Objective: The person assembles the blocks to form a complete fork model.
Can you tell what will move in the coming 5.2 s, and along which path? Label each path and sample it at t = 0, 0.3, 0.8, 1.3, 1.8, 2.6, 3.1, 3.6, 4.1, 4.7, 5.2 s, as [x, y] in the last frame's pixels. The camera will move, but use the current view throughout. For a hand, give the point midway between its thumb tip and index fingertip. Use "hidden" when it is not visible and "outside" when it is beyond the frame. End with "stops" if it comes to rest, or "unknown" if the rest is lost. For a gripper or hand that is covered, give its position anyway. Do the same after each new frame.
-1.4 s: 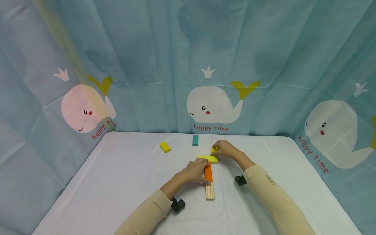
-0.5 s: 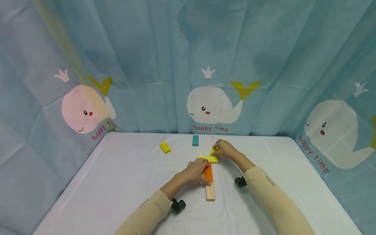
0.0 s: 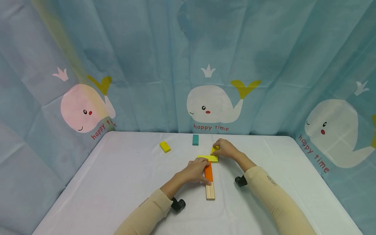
small teal block: [196, 140] [196, 140] [196, 140] [196, 140] [196, 140] [195, 140] [195, 139] [197, 138] [199, 140] [202, 143] [204, 147]
right hand: [209, 152] [209, 146] [202, 141] [196, 139] [192, 140] [190, 142] [189, 142] [191, 140] [193, 141] [197, 144] [199, 147]

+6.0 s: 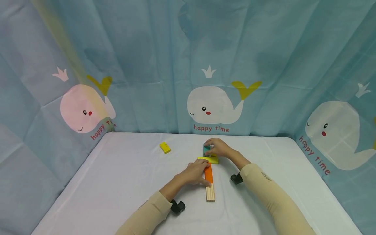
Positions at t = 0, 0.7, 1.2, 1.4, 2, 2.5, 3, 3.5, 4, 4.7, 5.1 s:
right hand: [200, 151] [200, 152] [201, 153] [201, 152] [202, 152] [202, 153] [202, 153] [202, 153] [204, 155] [207, 165] [207, 167]

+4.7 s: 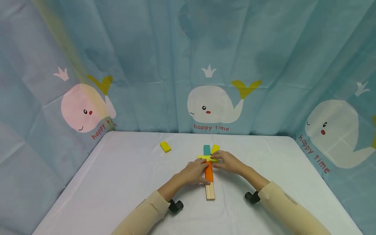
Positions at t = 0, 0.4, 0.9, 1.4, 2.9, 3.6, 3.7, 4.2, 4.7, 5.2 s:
left hand: [207, 176] [207, 176] [207, 176] [205, 174] [161, 146] [162, 147] [163, 147] [163, 147] [163, 147] [168, 147]
right hand: [208, 164] [207, 166] [207, 172] [206, 176] unknown

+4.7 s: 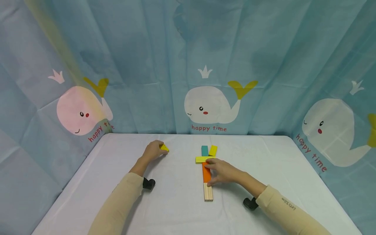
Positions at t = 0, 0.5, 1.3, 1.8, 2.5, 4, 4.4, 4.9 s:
small yellow block: [164, 148] [169, 148] [180, 146] [185, 148] [190, 149] [197, 151] stops
left hand: [161, 149] [165, 148] [177, 146] [182, 148] [187, 149] [194, 152] stops

